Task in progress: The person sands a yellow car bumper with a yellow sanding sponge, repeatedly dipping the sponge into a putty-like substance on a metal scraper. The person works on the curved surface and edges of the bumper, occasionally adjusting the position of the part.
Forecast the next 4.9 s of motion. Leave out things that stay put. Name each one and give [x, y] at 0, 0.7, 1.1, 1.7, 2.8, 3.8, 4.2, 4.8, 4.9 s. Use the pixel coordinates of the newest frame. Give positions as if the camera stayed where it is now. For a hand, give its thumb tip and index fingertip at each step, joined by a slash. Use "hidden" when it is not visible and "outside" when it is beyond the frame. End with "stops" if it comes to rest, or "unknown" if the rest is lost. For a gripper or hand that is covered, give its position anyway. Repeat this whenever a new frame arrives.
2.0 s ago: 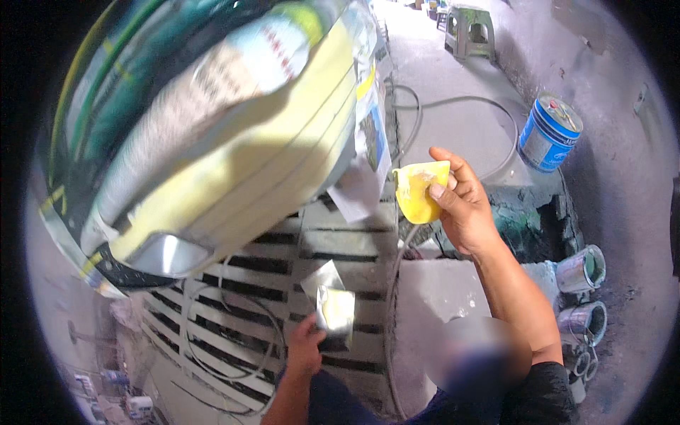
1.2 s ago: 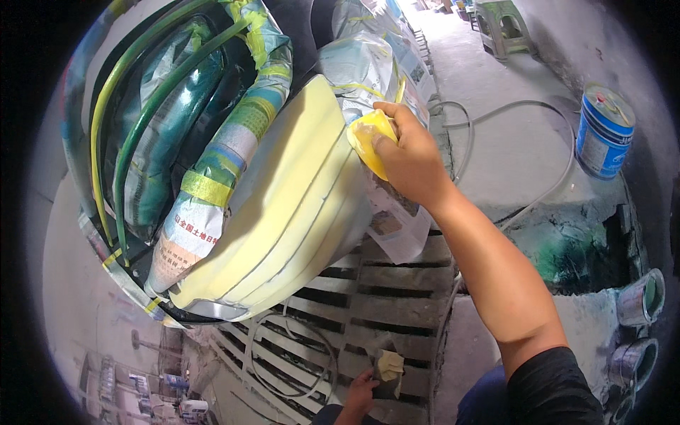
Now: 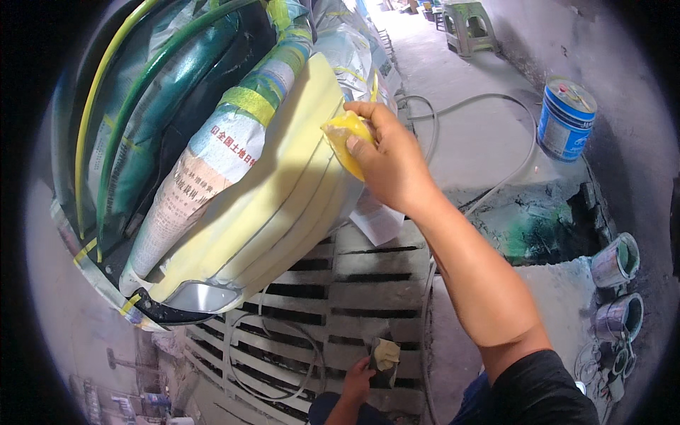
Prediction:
yellow plastic putty spreader: [347, 142] [318, 205] [292, 263] [346, 327] [348, 186] [251, 266] [221, 290] [271, 243] [263, 251]
metal scrapers with putty: [384, 355] [384, 356] [385, 349] [350, 319] [396, 353] [394, 363] [382, 383] [397, 359] [396, 359]
left hand: [374, 371]/[374, 357] [372, 374]/[372, 361] [372, 367]/[377, 352] [337, 345]/[337, 318] [384, 370]/[387, 355] [382, 372]/[386, 356] stops
right hand: [352, 139]/[351, 111] [324, 212]/[323, 180] [312, 276]/[300, 247] [375, 340]/[344, 326] [353, 178]/[357, 137] [268, 282]/[244, 251] [254, 312]/[217, 282] [306, 258]/[260, 246] [295, 268]/[251, 253]

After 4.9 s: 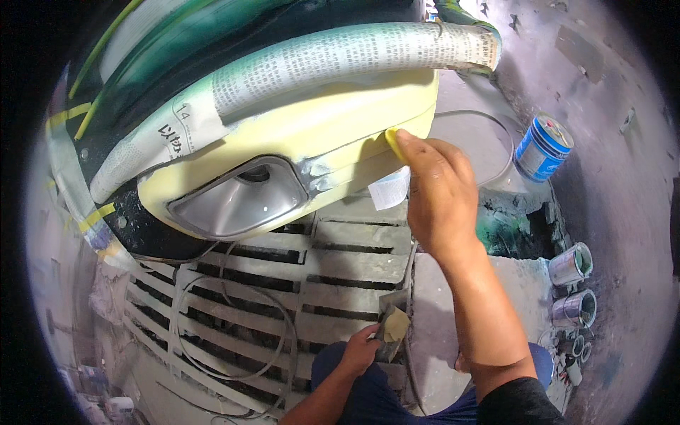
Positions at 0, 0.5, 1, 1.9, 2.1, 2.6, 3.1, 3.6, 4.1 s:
yellow plastic putty spreader: [395, 145] [328, 169] [423, 136] [446, 135] [392, 148] [410, 218] [435, 271] [470, 245] [452, 110]
metal scrapers with putty: [393, 324] [393, 331] [391, 325] [387, 325] [388, 326] [373, 307] [383, 261] [380, 271] [361, 309]
left hand: [380, 342]/[380, 325] [380, 344]/[380, 327] [377, 344]/[379, 330] [374, 342]/[374, 328] [375, 341]/[376, 326] [367, 329]/[373, 305] [378, 289]/[378, 258] [373, 295]/[373, 269] [356, 325]/[354, 311]
right hand: [414, 173]/[399, 139] [326, 219]/[314, 185] [436, 166]/[425, 134] [450, 155]/[457, 125] [409, 181]/[410, 139] [420, 228]/[422, 192] [444, 280]/[448, 251] [477, 243]/[483, 221] [457, 111]/[460, 96]

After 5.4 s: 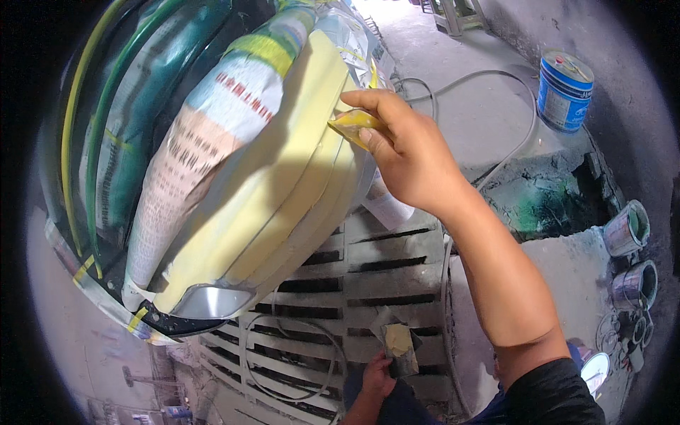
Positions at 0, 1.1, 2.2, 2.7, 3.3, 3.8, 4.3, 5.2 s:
yellow plastic putty spreader: [357, 129] hidden [366, 64] [352, 104] [340, 204] [374, 81] [364, 85] [411, 162]
right hand: [364, 132]/[352, 101] [260, 302]/[239, 272] [371, 61]/[363, 41] [361, 104]/[349, 74] [361, 212]/[346, 162] [384, 78]/[378, 57] [375, 86]/[359, 61] [419, 149]/[407, 109]

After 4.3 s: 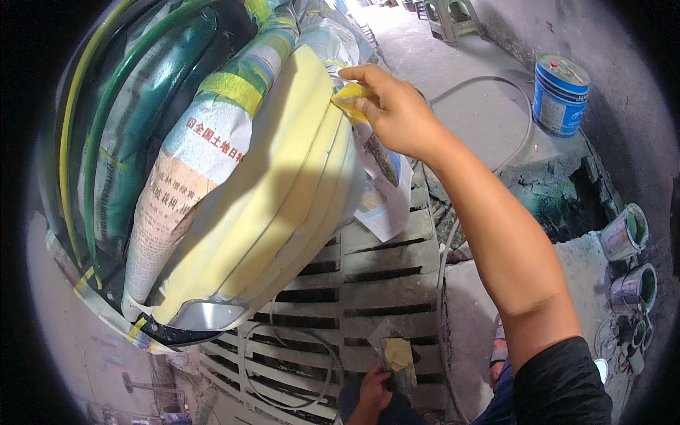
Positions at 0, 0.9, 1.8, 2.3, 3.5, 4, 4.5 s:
yellow plastic putty spreader: [352, 101] [399, 178] [359, 149] [343, 222] [239, 346] [257, 371] [354, 343]
metal scrapers with putty: [395, 353] [400, 352] [400, 349] [400, 354] hidden hidden [336, 351]
left hand: [387, 375]/[390, 362] [392, 372]/[393, 358] [394, 369]/[394, 355] [393, 375]/[392, 361] [384, 386]/[386, 375] [382, 386]/[384, 373] [335, 376]/[337, 348]
right hand: [362, 102]/[347, 77] [406, 166]/[395, 124] [361, 124]/[339, 82] [338, 206]/[323, 132] [255, 344]/[220, 296] [278, 367]/[235, 331] [362, 348]/[374, 299]

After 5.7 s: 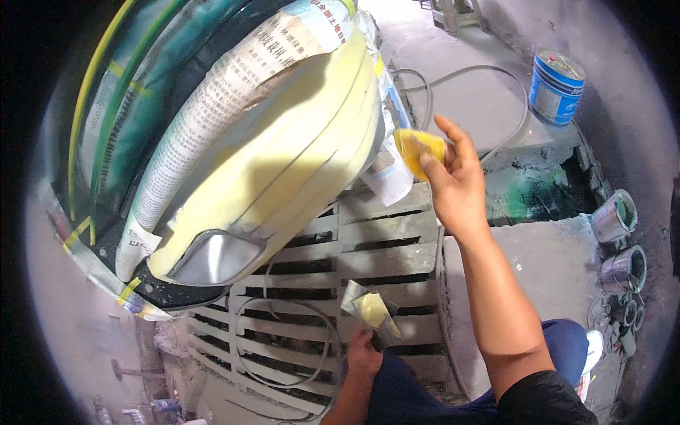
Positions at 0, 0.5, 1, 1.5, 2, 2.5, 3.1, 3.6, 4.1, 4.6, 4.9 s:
yellow plastic putty spreader: [419, 152] [339, 167] [250, 243] [368, 185] [309, 211] [276, 245] [294, 272] [255, 308] [415, 169] [393, 124] [380, 167]
right hand: [426, 159]/[438, 122] [361, 184]/[340, 146] [272, 263]/[245, 241] [377, 199]/[377, 162] [342, 229]/[310, 201] [309, 257]/[285, 233] [316, 265]/[318, 184] [270, 305]/[255, 243] [423, 159]/[413, 103] [402, 108]/[379, 65] [383, 155]/[372, 96]

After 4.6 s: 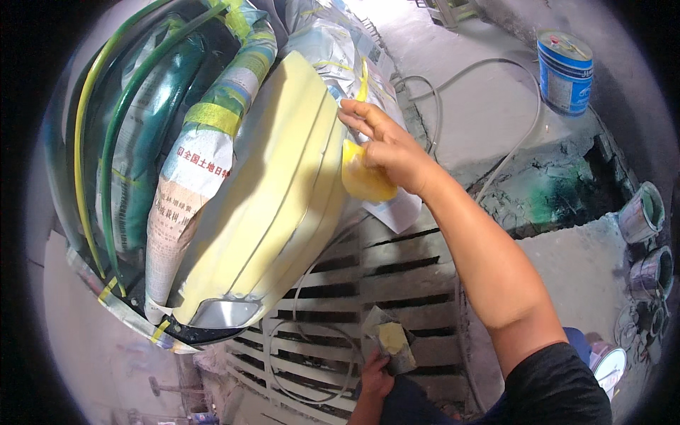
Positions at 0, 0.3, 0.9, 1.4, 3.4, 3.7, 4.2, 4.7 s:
yellow plastic putty spreader: [364, 173] [351, 226] [305, 315] [362, 227] [344, 166] [358, 112] [335, 165] [373, 145]
metal scrapers with putty: [390, 339] [393, 338] [397, 347] [398, 336] [406, 332] stops
left hand: [386, 359]/[385, 345] [389, 357]/[388, 343] [391, 360]/[393, 345] [394, 357]/[395, 340] [403, 353]/[403, 338] stops
right hand: [370, 156]/[341, 107] [352, 215]/[335, 150] [313, 310]/[306, 231] [358, 219]/[354, 139] [365, 168]/[355, 127] [372, 113]/[367, 75] [352, 171]/[329, 125] [383, 145]/[385, 104]

